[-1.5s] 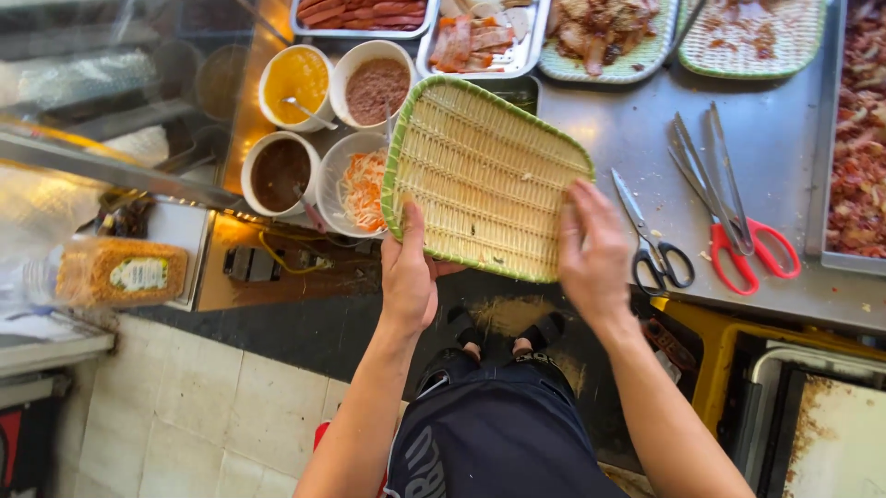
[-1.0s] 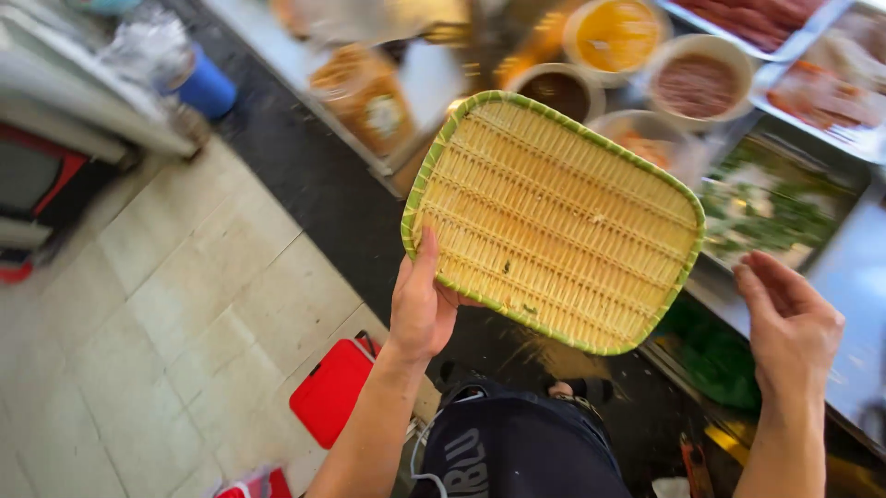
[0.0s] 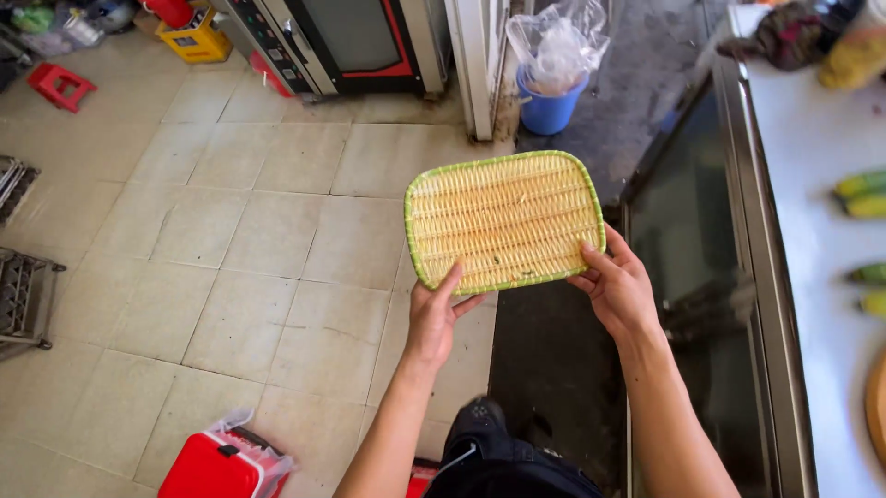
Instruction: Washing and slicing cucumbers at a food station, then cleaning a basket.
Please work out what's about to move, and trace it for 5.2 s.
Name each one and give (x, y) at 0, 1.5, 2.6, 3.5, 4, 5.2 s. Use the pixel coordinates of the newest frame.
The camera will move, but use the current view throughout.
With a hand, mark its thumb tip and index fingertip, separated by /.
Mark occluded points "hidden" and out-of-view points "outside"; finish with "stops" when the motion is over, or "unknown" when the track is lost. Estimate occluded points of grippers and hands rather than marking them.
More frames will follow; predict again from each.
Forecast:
yellow woven basket tray with green rim: (504, 221) outside outside outside outside outside
left hand: (456, 268)/(457, 247) outside outside outside outside outside
right hand: (587, 245)/(586, 219) outside outside outside outside unknown

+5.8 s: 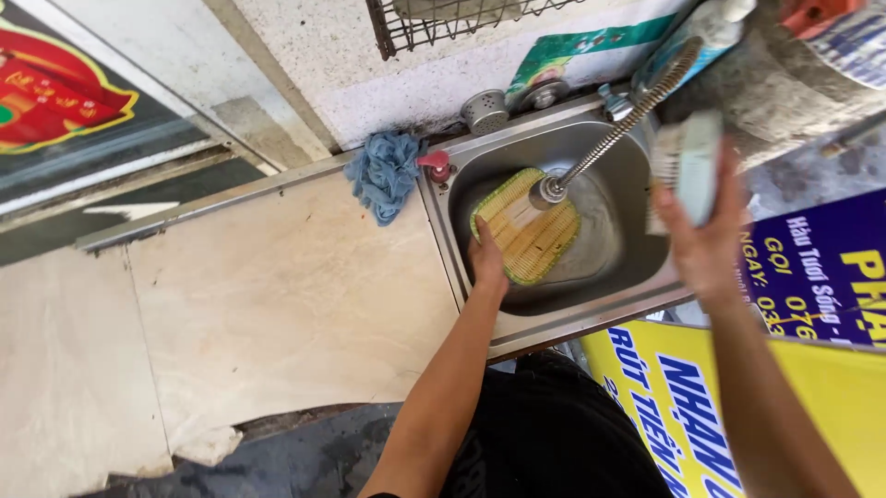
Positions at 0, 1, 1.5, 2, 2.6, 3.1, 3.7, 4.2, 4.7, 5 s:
pale blue scrub brush: (688, 169) (536, 238) (556, 228) (558, 233) (518, 243) (520, 191) (532, 184) (503, 217) (580, 210) (562, 228)
left hand: (480, 221)/(492, 226) (497, 230)/(492, 216) (498, 230)/(488, 215) (501, 227)/(489, 212) (483, 231)/(499, 217) (468, 228)/(500, 210) (468, 238)/(503, 216) (467, 233)/(493, 216) (489, 231)/(497, 225) (481, 226)/(498, 212)
right hand: (658, 191)/(707, 141) (555, 241)/(559, 209) (555, 240)/(559, 216) (557, 242)/(562, 216) (528, 248)/(520, 219) (517, 213)/(514, 179) (514, 211)/(513, 182) (502, 230)/(495, 197) (558, 229)/(568, 208) (543, 248)/(544, 222)

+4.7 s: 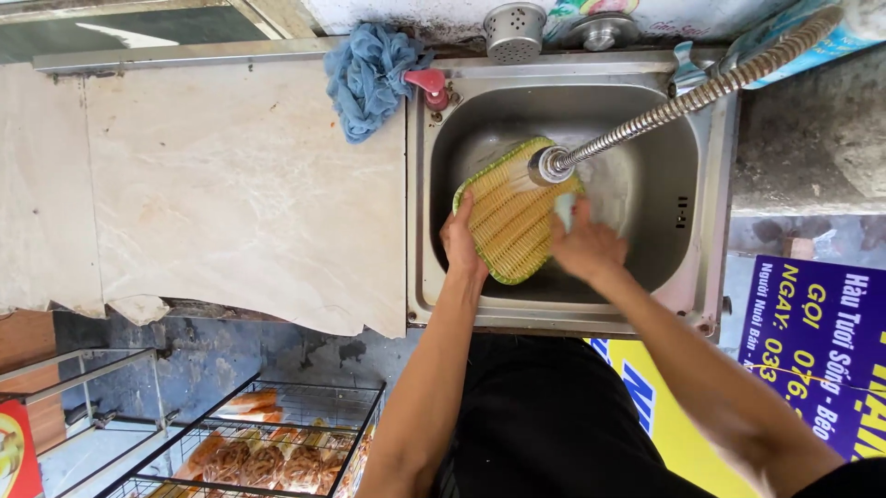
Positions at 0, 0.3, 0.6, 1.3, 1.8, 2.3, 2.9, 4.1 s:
yellow woven basket tray with green rim: (515, 209) (518, 196) (519, 197) (512, 208) (513, 200) (545, 187) (465, 189) (551, 186)
pale blue scrub brush: (565, 212) (520, 234) (508, 232) (574, 226) (564, 261) (564, 261) (564, 261) hidden
flexible metal faucet with spray head: (551, 166) (551, 166) (551, 166) (551, 166) (547, 190) (548, 204) (565, 170) (565, 170)
left hand: (469, 192)/(484, 186) (462, 183)/(491, 172) (456, 183)/(479, 168) (463, 193)/(469, 174) (450, 191)/(478, 173) (491, 181)/(508, 188) (449, 228)/(445, 215) (544, 277)/(523, 241)
right hand: (552, 215)/(578, 192) (520, 233)/(538, 201) (513, 243)/(529, 200) (577, 226)/(601, 198) (540, 212)/(541, 166) (538, 220)/(540, 182) (545, 152)/(534, 156) (551, 202)/(524, 213)

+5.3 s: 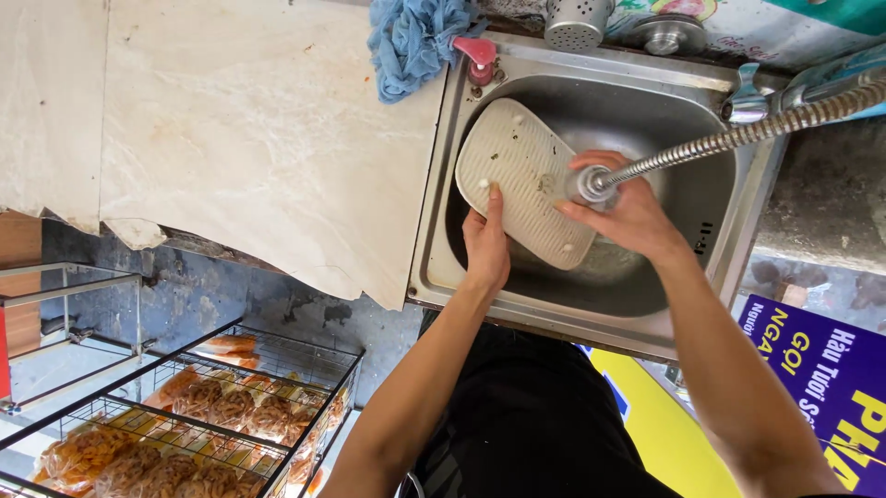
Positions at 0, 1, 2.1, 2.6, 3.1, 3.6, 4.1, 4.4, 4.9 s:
yellow woven basket tray with green rim: (526, 183) (534, 181) (553, 188) (564, 192) (565, 223) (558, 216) (554, 210) (549, 192) (569, 201)
pale blue scrub brush: hidden (632, 242) (574, 213) (528, 174) (548, 180) (617, 207) (616, 226) (637, 159) (638, 197)
flexible metal faucet with spray head: (594, 185) (582, 178) (582, 178) (582, 178) (582, 178) (582, 178) (582, 178) (582, 178) (567, 185)
left hand: (495, 191)/(507, 180) (483, 192)/(497, 182) (500, 159)/(502, 183) (486, 164)/(497, 187) (500, 166)/(506, 193) (498, 161)/(500, 191) (494, 161)/(498, 191) (488, 157)/(487, 185) (505, 171)/(516, 180)
right hand: (565, 217)/(578, 168) (611, 259)/(650, 221) (576, 213)/(620, 181) (530, 210)/(547, 167) (562, 193)/(591, 154) (601, 214)/(642, 186) (584, 246)/(628, 209) (623, 186)/(659, 144) (570, 190)/(566, 177)

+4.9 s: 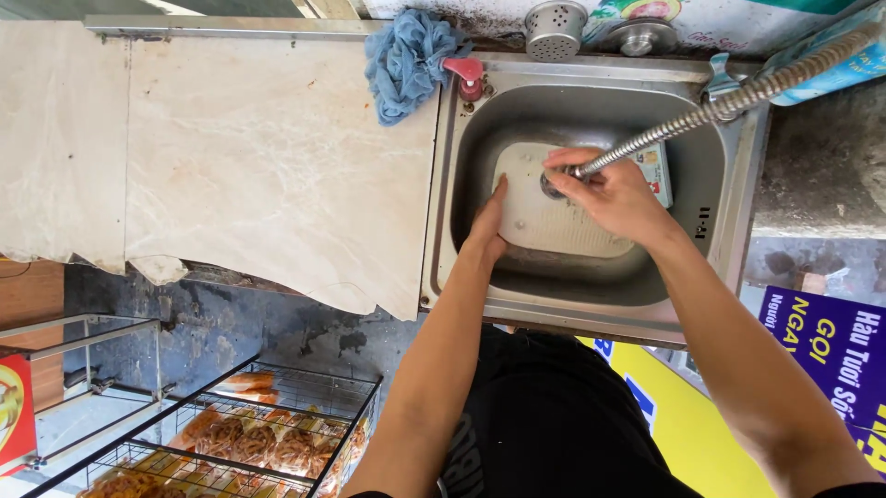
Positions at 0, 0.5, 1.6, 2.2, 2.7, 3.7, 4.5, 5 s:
yellow woven basket tray with green rim: (565, 201) (551, 169) (521, 196) (513, 200) (511, 196) (568, 204) (534, 110) (470, 153)
flexible metal faucet with spray head: (559, 180) (628, 204) (590, 192) stops
chrome tap lever: (721, 80) (721, 80) (721, 80) (721, 80) (721, 80) (721, 80) (721, 105) hidden
left hand: (501, 178)/(513, 186) (530, 213)/(551, 189) (492, 224)/(484, 204) (486, 230)/(473, 205) (487, 232)/(471, 203) (533, 184)/(536, 191) (480, 170)/(477, 150) (391, 216)/(388, 188)
right hand: (563, 184)/(557, 173) (617, 207)/(615, 193) (562, 216)/(557, 216) (556, 226)/(543, 225) (554, 216)/(541, 220) (640, 176)/(640, 168) (721, 111)/(732, 91) (593, 269)/(599, 242)

